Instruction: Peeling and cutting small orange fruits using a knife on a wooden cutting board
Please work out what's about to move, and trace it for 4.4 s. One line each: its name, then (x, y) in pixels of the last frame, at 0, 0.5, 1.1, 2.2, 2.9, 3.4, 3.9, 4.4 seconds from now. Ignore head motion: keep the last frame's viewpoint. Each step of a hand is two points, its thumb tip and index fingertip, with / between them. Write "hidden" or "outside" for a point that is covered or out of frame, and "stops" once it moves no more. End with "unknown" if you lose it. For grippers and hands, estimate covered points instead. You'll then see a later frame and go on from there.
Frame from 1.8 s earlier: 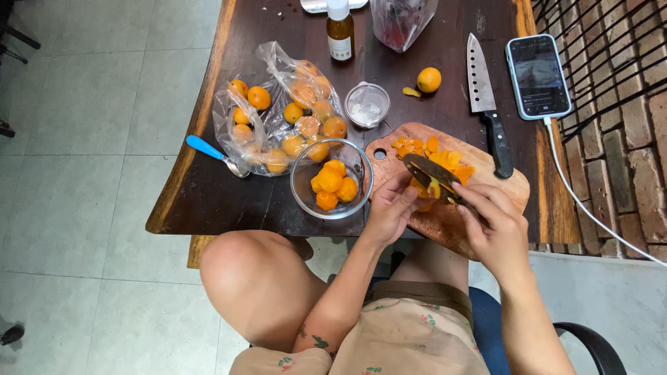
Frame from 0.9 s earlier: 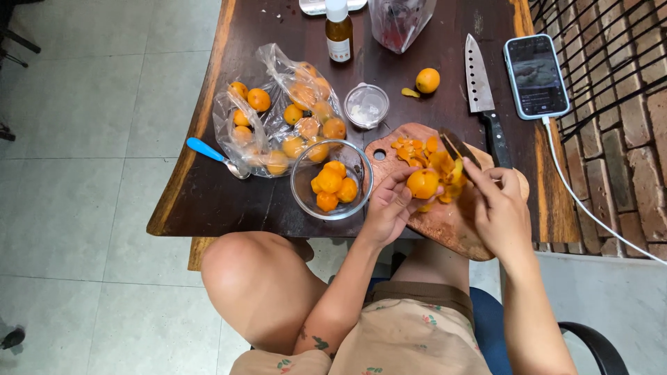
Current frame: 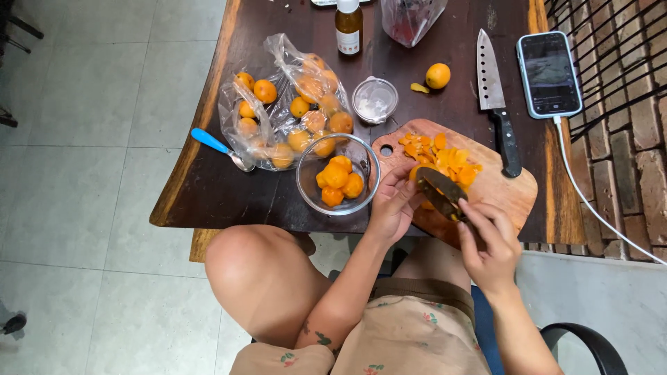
dark peeling knife: (442, 196) (438, 179) (440, 171) (436, 186) (440, 174) (457, 159) (432, 188) (433, 171)
small orange fruit: (419, 177) (420, 183) (429, 191) (412, 176) (421, 180) (424, 181) (411, 177) (420, 184)
left hand: (413, 182)/(414, 164) (420, 190)/(416, 170) (426, 199)/(425, 175) (411, 180)/(411, 163) (419, 189)/(414, 167) (418, 194)/(417, 168) (415, 189)/(409, 165) (425, 197)/(417, 169)
right hand: (461, 220)/(460, 202) (460, 203)/(457, 183) (465, 201)/(460, 180) (459, 214)/(453, 191) (463, 203)/(456, 182) (476, 198)/(455, 174) (452, 217)/(447, 195) (455, 201)/(450, 179)

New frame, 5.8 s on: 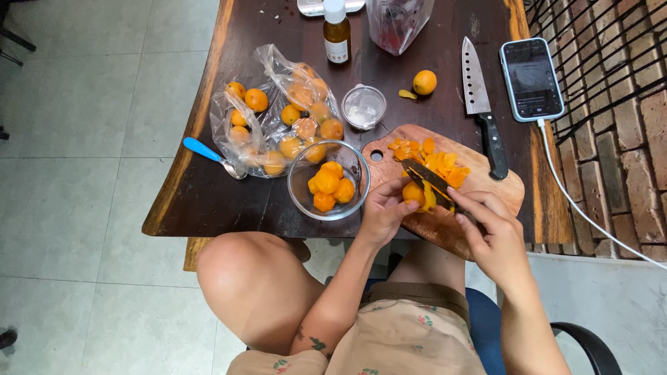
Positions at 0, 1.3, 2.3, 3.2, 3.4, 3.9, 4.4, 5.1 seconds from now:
dark peeling knife: (430, 183) (427, 196) (423, 178) (431, 183) (427, 177) (429, 170) (447, 158) (426, 193)
small orange fruit: (414, 194) (403, 180) (413, 189) (408, 185) (414, 192) (420, 193) (409, 186) (403, 179)
left hand: (418, 204)/(412, 180) (406, 188)/(398, 164) (416, 200)/(406, 173) (413, 198)/(405, 170) (419, 207)/(411, 176) (422, 207)/(416, 177) (408, 196)/(404, 168) (402, 184)/(397, 164)
right hand: (457, 212)/(448, 190) (449, 222)/(442, 202) (450, 206)/(443, 184) (458, 214)/(449, 191) (455, 209)/(445, 186) (451, 200)/(443, 173) (470, 197)/(460, 164) (447, 222)/(441, 201)

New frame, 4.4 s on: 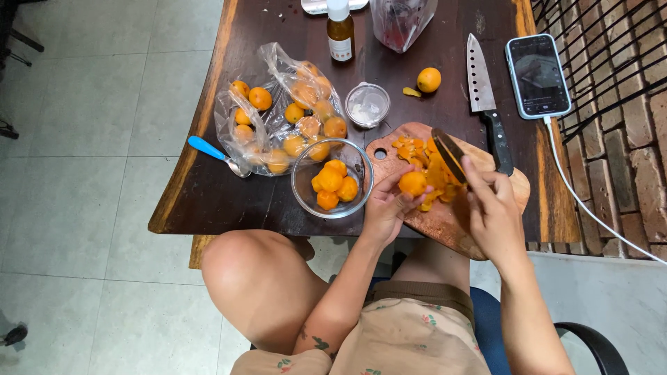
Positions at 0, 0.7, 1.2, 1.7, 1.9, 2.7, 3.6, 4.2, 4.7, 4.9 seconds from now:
dark peeling knife: (451, 156) (430, 191) (428, 180) (429, 178) (428, 174) (429, 188) (434, 179) (454, 155) (435, 193) (435, 196)
small orange fruit: (413, 184) (407, 177) (414, 185) (422, 192) (426, 192) (411, 187) (425, 194) (424, 186) (410, 183) (408, 182)
left hand: (411, 194)/(408, 166) (406, 182)/(401, 162) (421, 196)/(410, 169) (426, 206)/(419, 178) (428, 209)/(419, 175) (425, 200)/(410, 170) (432, 212)/(426, 179) (429, 204)/(423, 167) (417, 192)/(405, 171) (414, 190)/(403, 172)
right hand: (474, 195)/(464, 162) (451, 220)/(446, 199) (451, 211)/(445, 188) (459, 207)/(447, 185) (456, 206)/(444, 184) (453, 216)/(446, 195) (459, 211)/(448, 189) (476, 192)/(448, 172) (455, 219)/(454, 192) (455, 222)/(455, 196)

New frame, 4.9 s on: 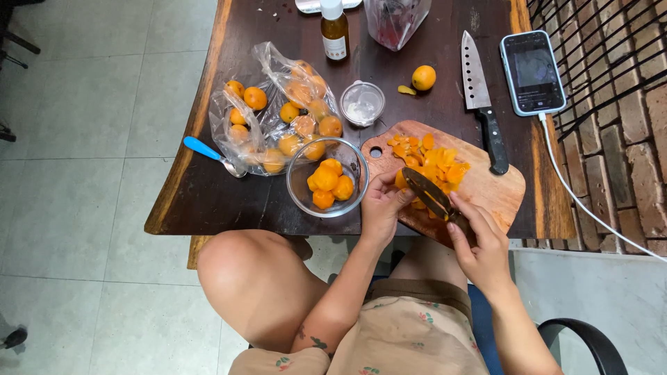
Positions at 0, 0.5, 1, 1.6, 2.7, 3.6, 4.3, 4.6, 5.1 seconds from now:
dark peeling knife: (430, 194) (429, 193) (422, 181) (423, 183) (425, 185) (422, 168) (441, 149) (457, 155) (424, 189)
small orange fruit: (404, 180) (405, 180) (411, 188) (413, 191) (410, 187) (420, 193) (418, 190) (413, 182) (404, 183)
left hand: (410, 188)/(399, 170) (411, 191)/(401, 171) (420, 201)/(409, 175) (418, 204)/(409, 177) (418, 199)/(410, 173) (427, 211)/(418, 180) (420, 204)/(422, 169) (413, 195)/(412, 167) (409, 193)/(400, 170)
right hand: (451, 220)/(451, 194) (450, 218)/(449, 199) (447, 207)/(444, 186) (447, 211)/(443, 192) (449, 215)/(446, 193) (446, 201)/(443, 177) (460, 188)/(443, 162) (474, 193)/(452, 165) (446, 220)/(438, 197)

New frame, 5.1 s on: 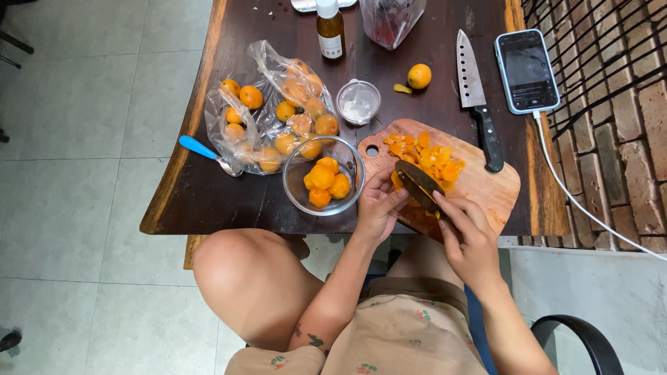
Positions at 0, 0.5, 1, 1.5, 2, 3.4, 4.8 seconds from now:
dark peeling knife: (420, 186) (432, 161) (422, 188) (420, 185) (437, 170) (422, 168) (457, 154)
small orange fruit: (400, 180) (414, 188) (410, 188) (406, 187) (406, 184) (413, 192) (304, 166)
left hand: (405, 190)/(397, 167) (416, 202)/(411, 170) (413, 198)/(405, 169) (412, 197)/(402, 174) (409, 195)/(401, 166) (403, 196)/(413, 176) (234, 147)/(247, 125)
right hand: (443, 217)/(435, 193) (449, 196)/(445, 169) (453, 216)/(442, 197) (447, 214)/(438, 193) (460, 204)/(453, 178) (447, 202)/(440, 172) (470, 194)/(478, 150)

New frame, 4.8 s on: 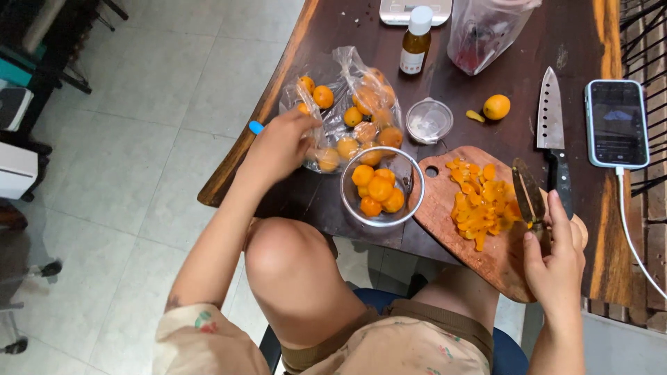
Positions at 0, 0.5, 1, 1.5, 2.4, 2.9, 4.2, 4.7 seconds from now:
dark peeling knife: (527, 195) (533, 198) (525, 200) (528, 196) (534, 194) (529, 195) (489, 200) (504, 182)
small orange fruit: (366, 100) (366, 99) (366, 98) (333, 95) (329, 104) (452, 206) (465, 200) (487, 219)
left hand: (304, 142)/(320, 123) (384, 88)/(410, 82) (369, 114)/(366, 86) (323, 89)/(337, 86) (320, 97)/(335, 82) (432, 195)/(455, 187) (468, 204)/(470, 187) (477, 216)/(488, 199)
right hand: (533, 239)/(554, 195) (536, 240)/(561, 198) (528, 240)/(552, 200) (530, 237)/(556, 197) (533, 234)/(552, 195) (530, 234)/(538, 203) (506, 231)/(506, 211) (518, 220)/(520, 197)

